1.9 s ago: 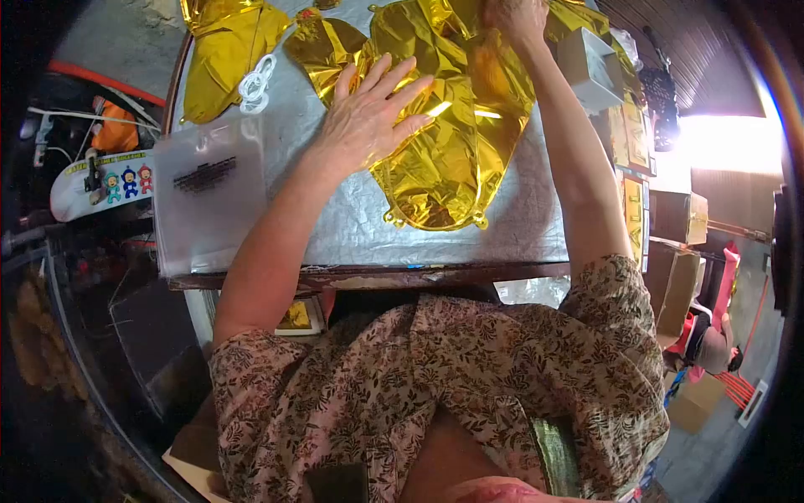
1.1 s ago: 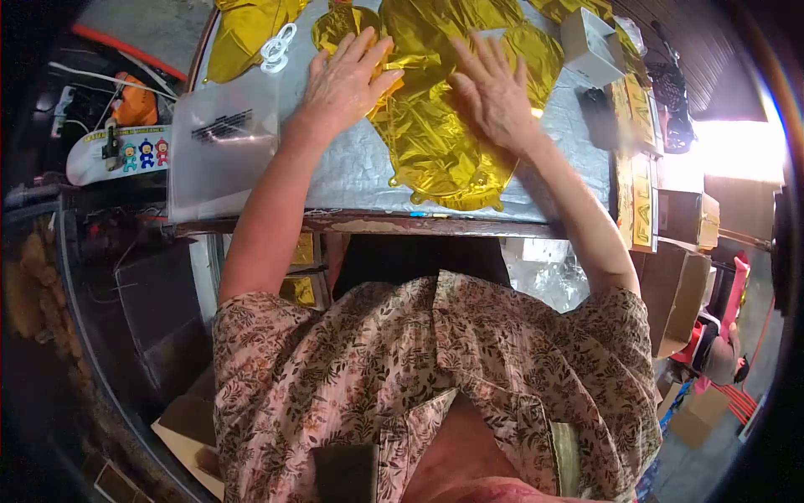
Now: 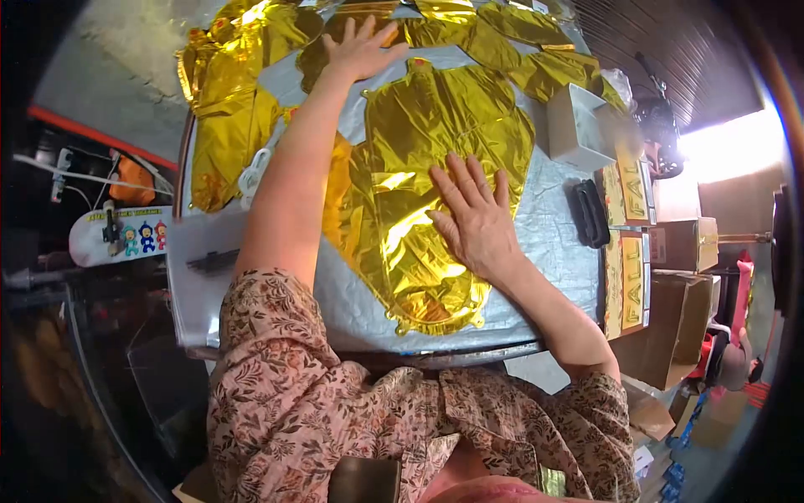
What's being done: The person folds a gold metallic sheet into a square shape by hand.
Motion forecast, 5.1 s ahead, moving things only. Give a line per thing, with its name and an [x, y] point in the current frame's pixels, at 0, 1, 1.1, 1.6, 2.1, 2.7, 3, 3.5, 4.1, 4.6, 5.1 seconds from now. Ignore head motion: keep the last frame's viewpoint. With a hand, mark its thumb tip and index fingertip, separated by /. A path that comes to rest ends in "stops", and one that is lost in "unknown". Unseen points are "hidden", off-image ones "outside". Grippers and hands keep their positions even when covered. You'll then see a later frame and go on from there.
left hand: [406, 52]/[392, 23] [353, 174]/[343, 141] [347, 164]/[337, 134] [367, 211]/[356, 177] [367, 205]/[353, 173] [406, 222]/[403, 187] stops
right hand: [436, 215]/[439, 168] [442, 207]/[443, 165] [443, 207]/[447, 164] [434, 232]/[440, 189] [439, 231]/[439, 191] [443, 232]/[449, 186] [450, 226]/[460, 181] [463, 216]/[478, 176] stops

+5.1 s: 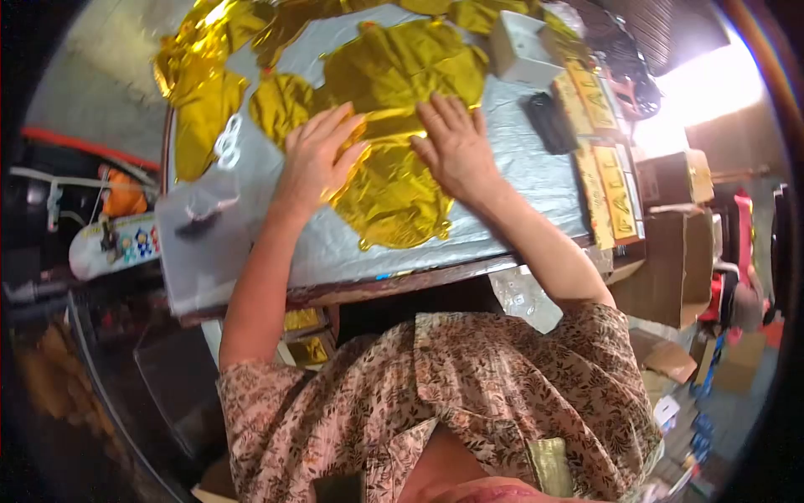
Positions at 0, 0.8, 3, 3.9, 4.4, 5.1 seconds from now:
gold foil balloon sheet with a valve tab: [568, 40] [563, 37] hidden hidden [418, 150] [402, 120]
left hand: [362, 146]/[358, 118] [474, 18]/[480, 5] unknown
right hand: [417, 140]/[424, 103] [579, 44]/[580, 43] unknown

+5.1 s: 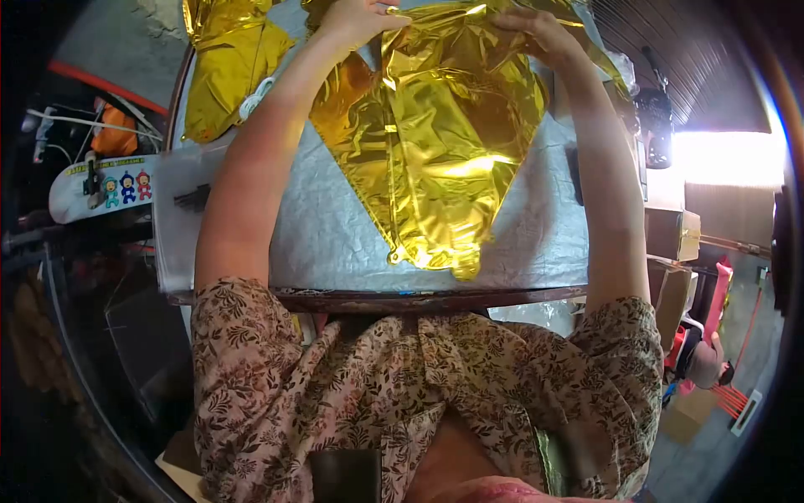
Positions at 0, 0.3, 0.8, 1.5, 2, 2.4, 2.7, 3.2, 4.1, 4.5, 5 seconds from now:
gold foil balloon sheet with a valve tab: [455, 132] [458, 135] [443, 143] [448, 142] [445, 145] [445, 144] [441, 146] [439, 142] [439, 150] stops
left hand: [406, 20]/[399, 5] [411, 26]/[402, 2] [398, 93]/[396, 71] [408, 202]/[415, 177] [402, 160]/[406, 127] [409, 165]/[412, 129] [411, 163]/[413, 126] [372, 52]/[373, 41] [375, 53]/[383, 53] [371, 111]/[385, 85] [373, 119]/[387, 83]
right hand: [497, 12]/[491, 16] [514, 22]/[502, 24] [511, 57]/[513, 63] [492, 48]/[500, 58] [491, 50]/[494, 57] [491, 46]/[497, 54] [467, 67]/[479, 32] [428, 125]/[428, 86] [423, 127]/[423, 89] stops

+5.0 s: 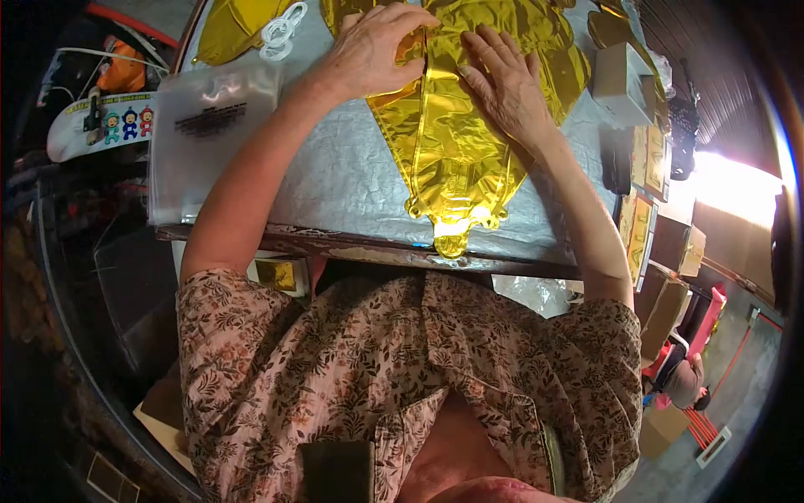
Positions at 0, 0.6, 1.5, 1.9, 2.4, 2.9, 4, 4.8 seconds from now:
gold foil balloon sheet with a side lobe: [400, 113] [400, 113] [400, 113] [400, 113] [400, 113] [401, 136] [395, 98] [424, 105]
left hand: [416, 56]/[437, 22] [418, 55]/[436, 17] [427, 58]/outside [425, 49]/outside [446, 82]/[446, 55] [449, 88]/[448, 56] [406, 53]/[368, 18] [442, 70]/[475, 48]
right hand: [465, 72]/[470, 35] [463, 71]/[470, 34] [467, 73]/[474, 36] [466, 73]/[473, 35] [467, 70]/[474, 39] [478, 137]/[477, 105] [450, 126]/[453, 95] [450, 130]/[454, 95]

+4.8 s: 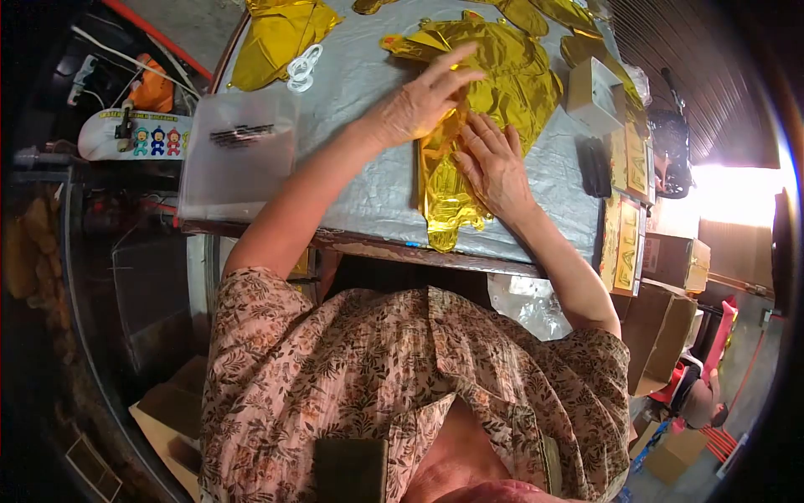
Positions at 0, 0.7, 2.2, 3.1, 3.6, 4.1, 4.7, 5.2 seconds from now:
gold foil balloon sheet with a side lobe: [437, 132] [444, 144] [434, 145] [429, 145] [431, 147] [427, 146] [449, 124] [452, 127]
left hand: [452, 102]/[480, 80] [463, 106]/[507, 102] [450, 108]/[451, 68] [454, 120]/[461, 77] [459, 121]/[464, 75] [457, 133]/[465, 76] [462, 133]/[472, 79] [458, 107]/[467, 75]

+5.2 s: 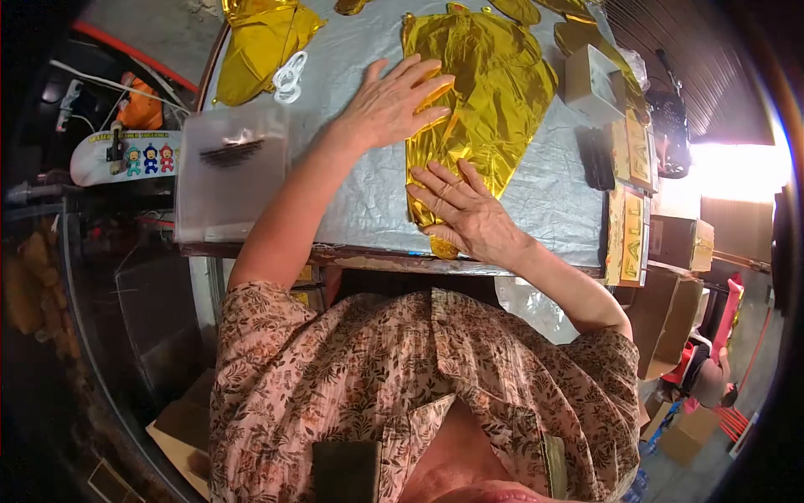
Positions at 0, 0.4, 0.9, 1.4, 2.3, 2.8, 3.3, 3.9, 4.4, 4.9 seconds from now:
gold foil balloon sheet with a valve tab: [482, 116] [482, 116] [482, 116] [476, 122] [487, 131] [489, 125] [477, 127] [470, 128] [467, 132] [464, 132]
left hand: [441, 112]/[448, 79] [442, 70]/[449, 54] [455, 65]/[460, 47] [464, 69]/[464, 46] [478, 71]/[476, 50] [466, 70]/[471, 49] [385, 41]/[395, 8] [403, 52]/[404, 17] [397, 43]/[389, 14] [445, 80]/[447, 49]
right hand: [430, 232]/[413, 186] [424, 237]/[408, 188] [425, 223]/[414, 173] [520, 60]/[535, 64] [521, 48]/[548, 48] [484, 76]/[481, 58] [468, 88]/[463, 74] [459, 91]/[455, 76] stops

